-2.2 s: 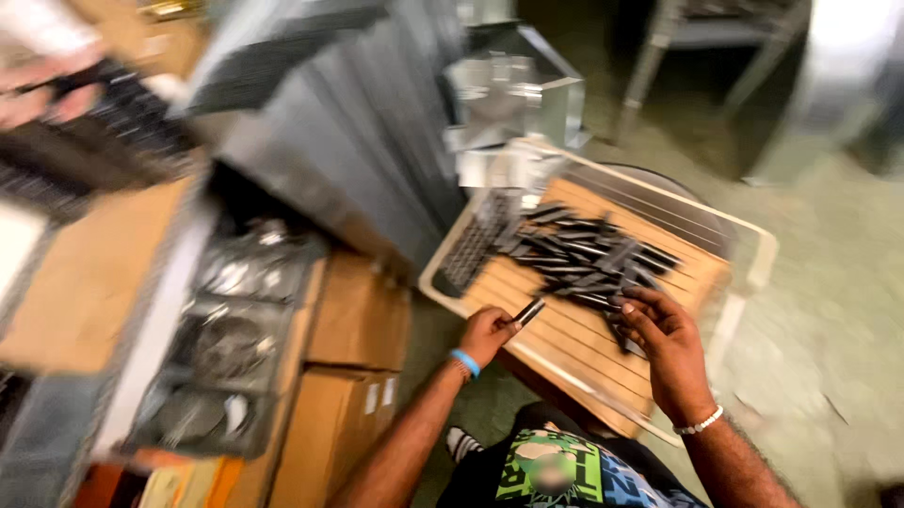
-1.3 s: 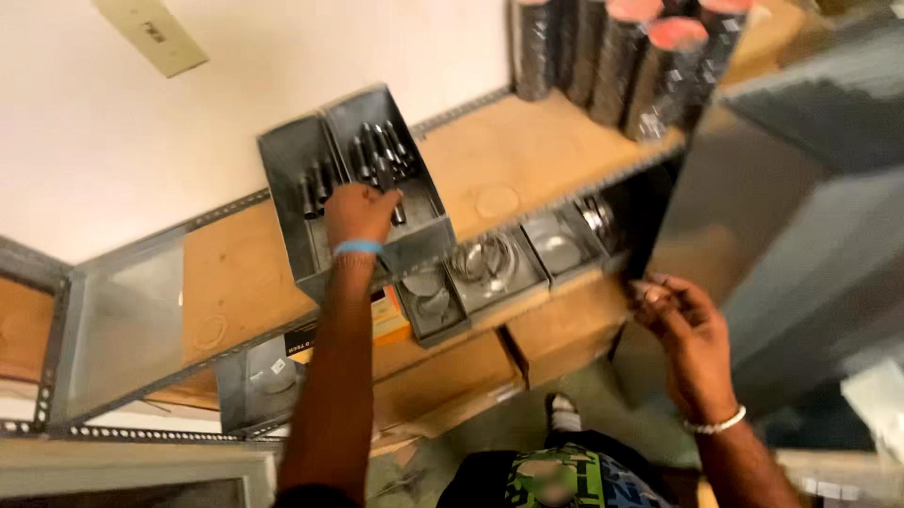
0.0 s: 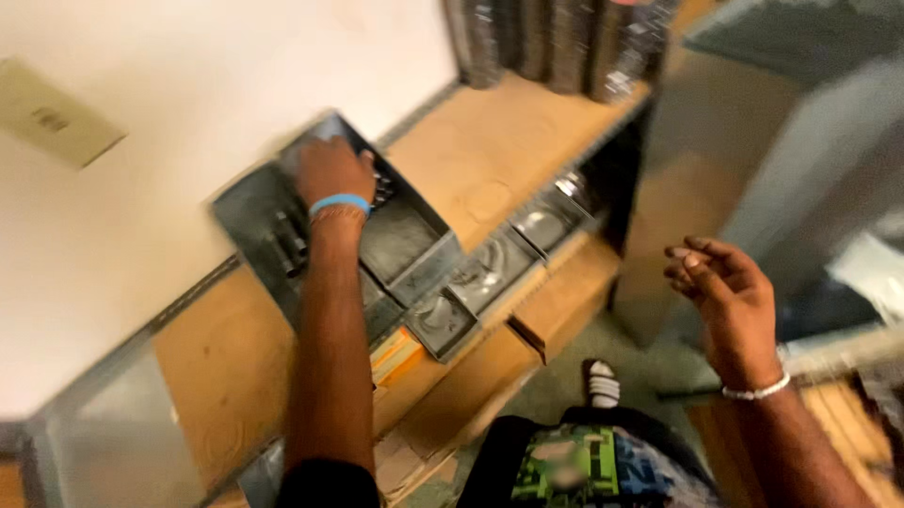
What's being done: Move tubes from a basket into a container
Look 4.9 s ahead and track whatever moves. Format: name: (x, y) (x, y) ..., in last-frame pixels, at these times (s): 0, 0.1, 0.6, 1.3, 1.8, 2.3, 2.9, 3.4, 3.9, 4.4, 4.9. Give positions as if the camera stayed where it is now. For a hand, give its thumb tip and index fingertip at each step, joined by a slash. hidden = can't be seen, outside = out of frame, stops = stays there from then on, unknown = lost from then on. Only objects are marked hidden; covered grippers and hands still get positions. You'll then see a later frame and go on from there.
black metal tube: hidden hidden hidden hidden (860, 432) (632, 318) (361, 209) hidden hidden hidden hidden
left hand: (368, 150)/(341, 154) (403, 153)/(377, 145) (788, 411)/(783, 374) (823, 447)/(815, 444) (853, 449)/(829, 438) (641, 329)/(627, 327) (365, 200)/(350, 202) (354, 186)/(310, 166) (370, 225)/(346, 215) (384, 196)/(379, 183) (737, 393)/(717, 374)
right hand: (690, 261)/(689, 245) (730, 288)/(731, 274) outside outside outside outside (687, 287)/(683, 275) (605, 181)/(596, 171) (578, 161)/(570, 153) (686, 258)/(682, 244) outside

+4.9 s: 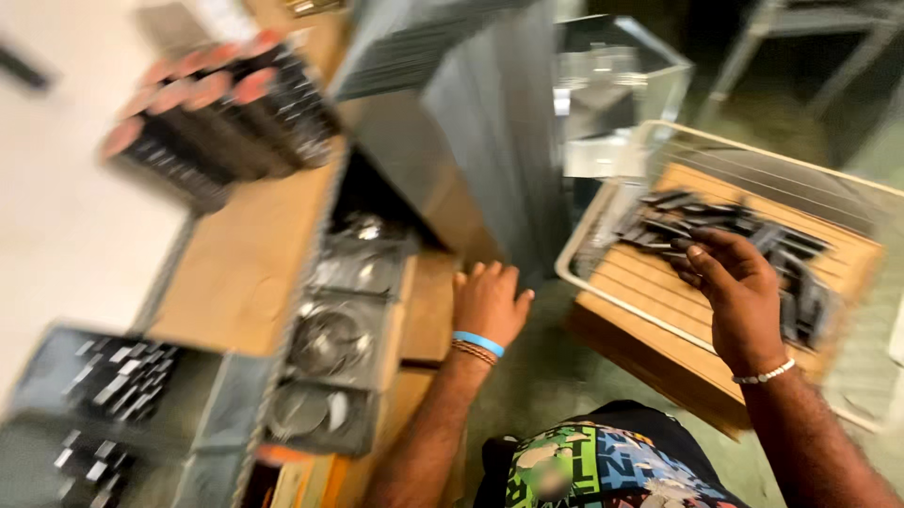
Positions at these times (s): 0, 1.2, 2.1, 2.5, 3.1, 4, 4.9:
black metal tube: hidden hidden (361, 359) (98, 394) hidden hidden hidden
left hand: (530, 293)/(512, 291) (681, 294)/(677, 293) (351, 344)/(363, 358) (90, 375)/(112, 402) (110, 377)/(120, 388) (406, 302)/(387, 290) (663, 316)/(623, 292)
right hand: (694, 253)/(695, 238) outside (526, 263)/(520, 250) (418, 258)/(412, 250) (346, 217)/(336, 212) (561, 273)/(558, 259) (773, 278)/(781, 259)

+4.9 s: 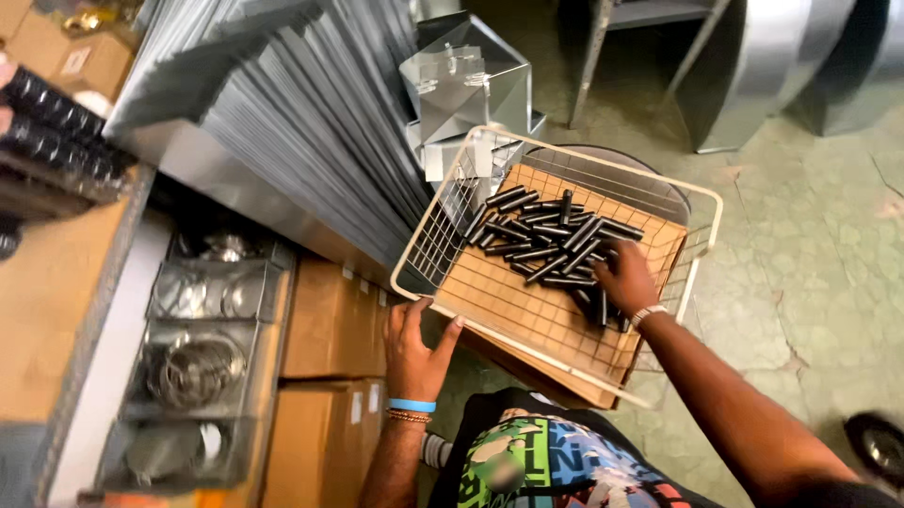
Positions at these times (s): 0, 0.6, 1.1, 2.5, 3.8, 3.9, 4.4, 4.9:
black metal tube: hidden hidden (483, 235) outside hidden hidden hidden hidden
left hand: (463, 321)/(431, 300) (398, 392)/(375, 385) (272, 416)/(249, 415) outside (239, 367)/(231, 353) (273, 351)/(267, 338) (406, 286)/(385, 281) (337, 354)/(317, 354)
right hand: (595, 264)/(602, 245) (546, 229)/(551, 223) (484, 221)/(491, 217) outside (440, 259)/(443, 243) (489, 254)/(495, 236) (518, 228)/(525, 212) (507, 215)/(506, 209)

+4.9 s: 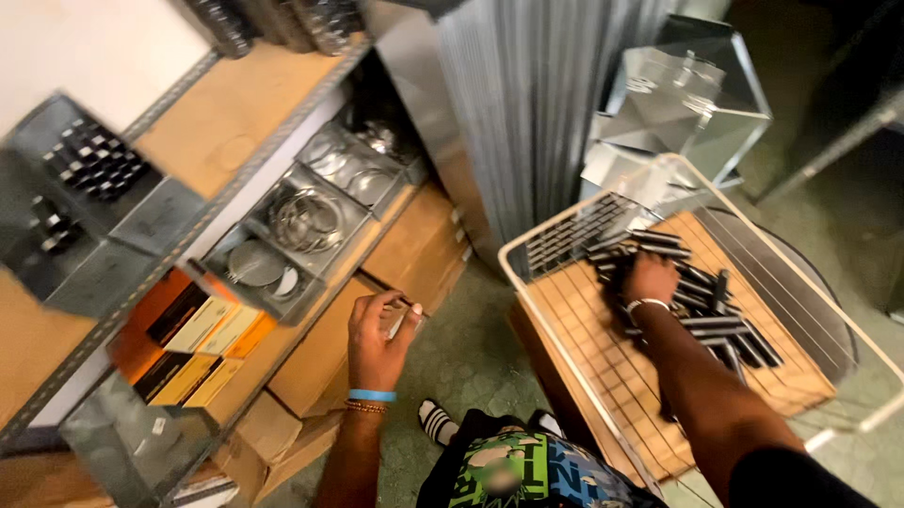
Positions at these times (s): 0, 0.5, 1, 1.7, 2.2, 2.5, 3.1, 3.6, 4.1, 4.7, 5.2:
black metal tube: hidden (522, 197) (295, 159) (91, 148) hidden hidden hidden hidden hidden hidden hidden
black metal tube: hidden hidden hidden hidden hidden hidden hidden hidden hidden (611, 218) (428, 274)
left hand: (418, 309)/(402, 297) (225, 286)/(203, 279) (14, 315)/(3, 314) (4, 318)/outside (94, 300)/(93, 303) (234, 264)/(232, 257) (450, 275)/(442, 258) (475, 306)/(463, 294) (422, 345)/(412, 339) (374, 349)/(365, 341) (222, 396)/(220, 385)
right hand: (637, 268)/(639, 262) (517, 201)/(528, 185) (291, 163)/(298, 145) (81, 150)/(102, 137) (156, 127)/(167, 112) (396, 195)/(403, 181) (647, 326)/(663, 317) (631, 253)/(626, 239) (640, 252)/(633, 240) (603, 221)/(616, 205) (430, 280)/(431, 261)

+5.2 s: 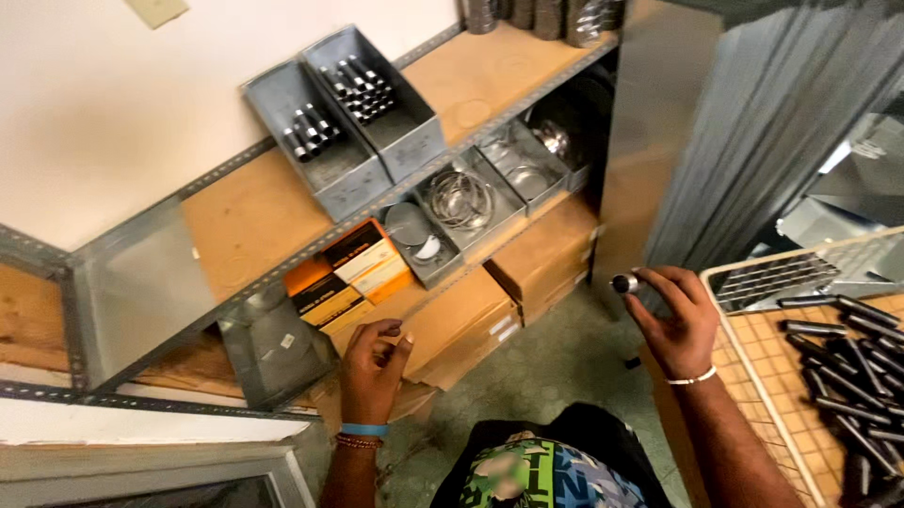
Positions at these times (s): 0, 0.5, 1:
black metal tube: (629, 284) (457, 209) (330, 130)
left hand: (407, 337)/(403, 327) (323, 331)/(316, 320) (281, 322)/(277, 323)
right hand: (627, 290)/(639, 272) (457, 214)/(464, 194) (329, 137)/(340, 115)

